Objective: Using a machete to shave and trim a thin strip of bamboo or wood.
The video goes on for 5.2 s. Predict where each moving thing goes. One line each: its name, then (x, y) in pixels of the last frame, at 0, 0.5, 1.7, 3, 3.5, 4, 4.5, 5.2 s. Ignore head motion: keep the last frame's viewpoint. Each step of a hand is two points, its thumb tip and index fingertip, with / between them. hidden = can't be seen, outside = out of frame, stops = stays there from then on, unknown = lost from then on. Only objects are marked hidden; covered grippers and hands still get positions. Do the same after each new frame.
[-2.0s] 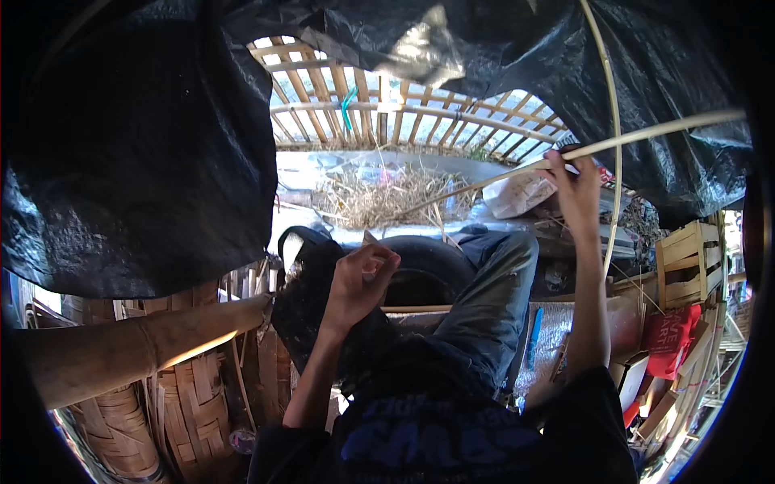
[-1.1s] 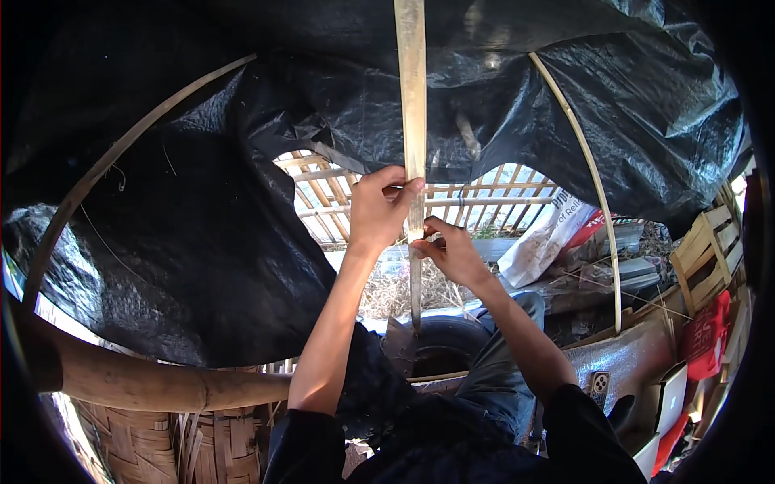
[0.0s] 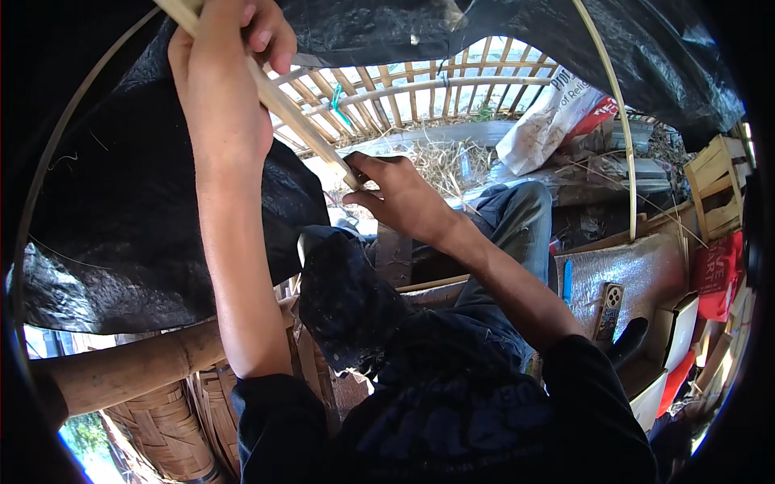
long bamboo strip: (281, 106) (256, 162) (178, 150) (237, 128) (231, 139) (236, 126) (257, 117) (256, 128)
machete: hidden hidden (562, 273) (362, 198) (360, 211) (381, 162) (384, 184) (391, 166)
small knife with striped handle: (357, 169) (335, 184) hidden hidden hidden hidden hidden hidden
left hand: outside/(243, 25) (174, 50)/(205, 34) (78, 48)/(81, 101) outside/(161, 40) outside/(144, 59) outside/(164, 39) outside/(178, 12) outside/(154, 42)
right hand: (350, 197)/(353, 169) (344, 230)/(344, 194) (547, 343)/(557, 332) (411, 332)/(410, 315) (416, 322)/(416, 311) (421, 301)/(422, 283) (415, 323)/(411, 304) (415, 317)/(420, 303)

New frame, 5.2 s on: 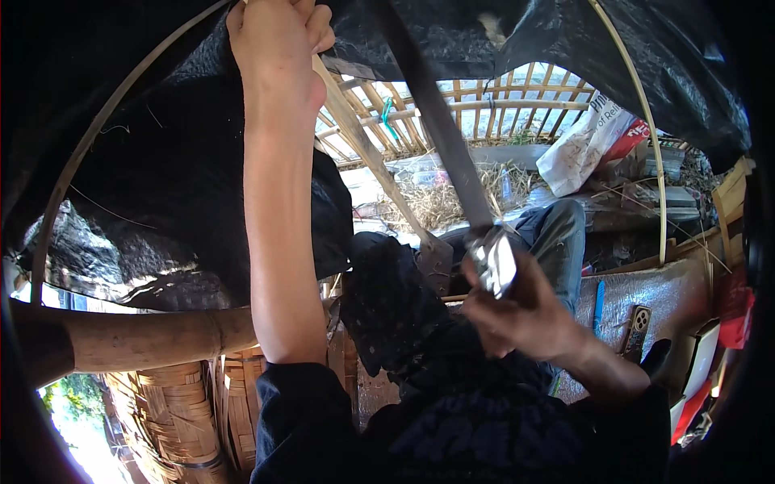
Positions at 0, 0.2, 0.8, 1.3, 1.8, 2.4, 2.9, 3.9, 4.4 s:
long bamboo strip: (341, 115) (342, 116) (348, 116) (343, 115) (326, 111) (335, 109) (328, 118) (315, 104) (339, 116)
machete: (458, 163) (426, 202) (439, 191) (425, 219) (457, 174) (424, 210) (443, 201) (465, 182) (437, 172)
left hand: outside/(255, 21) outside outside outside/(271, 7) outside/(258, 19) outside/(276, 10) outside/(257, 21) outside/(246, 33) (318, 23)/(291, 72)
right hand: (469, 302)/(474, 290) (462, 317)/(463, 303) (455, 320)/(456, 307) (458, 330)/(454, 314) (473, 326)/(469, 303) (455, 331)/(456, 317) (460, 316)/(456, 296) (480, 303)/(479, 288) (471, 309)/(465, 278)

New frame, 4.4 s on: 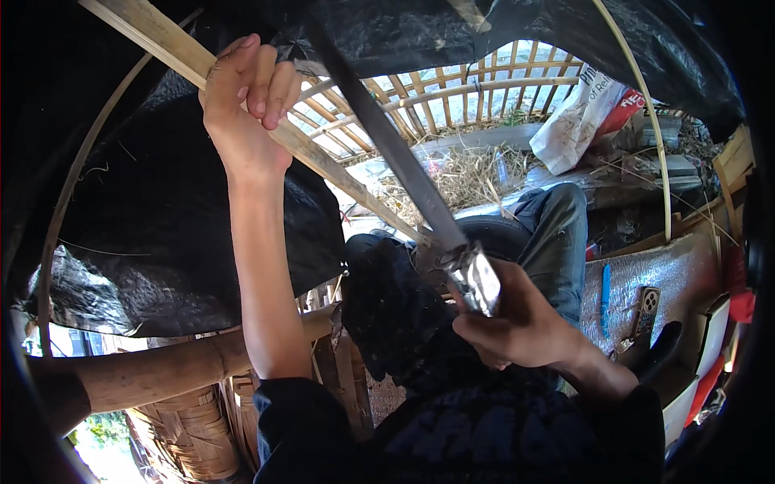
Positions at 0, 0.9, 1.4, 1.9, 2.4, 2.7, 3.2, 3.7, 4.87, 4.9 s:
long bamboo strip: (291, 139) (292, 142) (314, 139) (263, 127) (255, 126) (280, 133) (260, 138) (272, 144) (290, 143) (286, 149)
machete: (414, 179) (427, 200) (414, 192) (387, 222) (386, 215) (395, 201) (394, 227) (385, 211) (382, 220) (384, 219)
left hand: (251, 41)/(232, 101) (246, 46)/(235, 93) (257, 47)/(255, 70) (236, 66)/(240, 92) (236, 67)/(228, 109) (243, 59)/(234, 96) (228, 73)/(219, 108) (235, 73)/(230, 100) (239, 57)/(237, 88) (239, 56)/(237, 86)
right hand: (460, 325)/(455, 290) (458, 313)/(453, 299) (441, 346)/(434, 296) (437, 354)/(422, 321) (431, 339)/(423, 296) (435, 341)/(429, 303) (428, 327)/(429, 311) (431, 331)/(426, 301) (428, 332)/(427, 293) (425, 336)/(419, 305)

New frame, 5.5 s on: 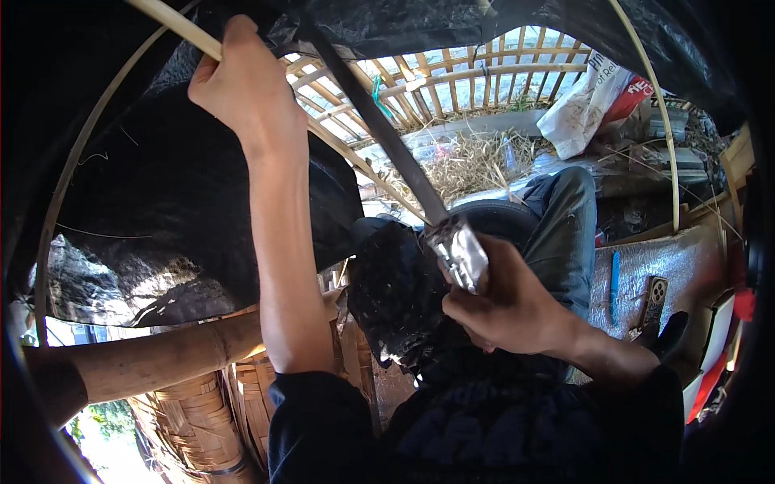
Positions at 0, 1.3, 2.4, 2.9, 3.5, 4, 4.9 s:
long bamboo strip: (309, 125) (309, 120) (304, 113) (298, 121) (299, 133) (291, 133) (288, 136)
machete: (406, 163) (416, 163) (419, 139) (416, 170) (410, 189) (378, 184) (394, 204)
left hand: (248, 30)/(249, 43) (251, 24)/(247, 36) (242, 11)/(248, 70) (247, 19)/(246, 58) (230, 38)/(244, 77) (217, 48)/(241, 80) (212, 63)/(230, 89)
right hand: (448, 314)/(442, 283) (456, 294)/(455, 252) (470, 297)/(478, 239) (457, 300)/(446, 269) (448, 310)/(440, 290) (434, 311)/(429, 278) (435, 301)/(432, 281)

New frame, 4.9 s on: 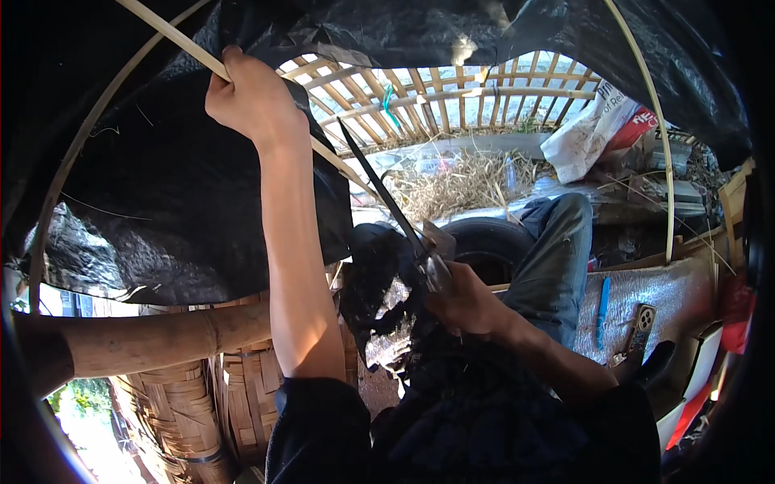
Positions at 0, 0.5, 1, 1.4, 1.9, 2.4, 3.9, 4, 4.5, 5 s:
long bamboo strip: (303, 136) (304, 144) (295, 134) (290, 141) (287, 138) (278, 152) (291, 135) (286, 139) (295, 143) (302, 152)
machete: (395, 212) (403, 209) (418, 228) (419, 227) (403, 216) (384, 177) (392, 225) (395, 208) (406, 206) (433, 210)
left hand: (237, 55)/(253, 83) (230, 55)/(244, 82) (226, 50)/(232, 76) (237, 69)/(238, 103) (243, 73)/(245, 99) (232, 95)/(227, 128) (258, 79)/(251, 106) (253, 80)/(245, 104) (249, 77)/(245, 101) (264, 79)/(274, 84)
right hand: (426, 309)/(425, 290) (438, 290)/(436, 284) (446, 289)/(449, 290) (448, 294)/(451, 296) (442, 291)/(443, 294) (431, 292)/(427, 269) (425, 316)/(424, 312) (431, 296)/(434, 296) (434, 298)/(432, 296) (447, 290)/(452, 283)

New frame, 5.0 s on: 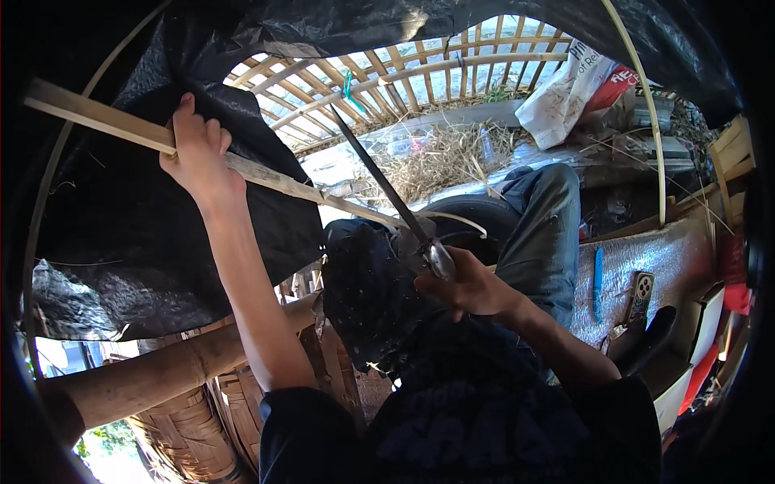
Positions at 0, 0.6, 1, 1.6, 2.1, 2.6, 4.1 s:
long bamboo strip: (242, 168) (252, 173) (250, 175) (235, 170) (208, 125) (229, 88) (185, 101)
machete: (397, 203) (415, 231) (410, 207) (429, 242) (373, 140) (328, 119) (362, 140)
left hand: (190, 101)/(201, 104) (189, 106)/(194, 116) (190, 114)/(193, 123) (183, 109)/(189, 123) (212, 84)/(214, 131) (222, 47)/(227, 91) unknown
right hand: (422, 287)/(428, 277) (442, 277)/(444, 278) (451, 259)/(453, 258) (461, 279)/(465, 277) (401, 253)/(405, 222) (325, 187)/(338, 197) (438, 295)/(435, 268)

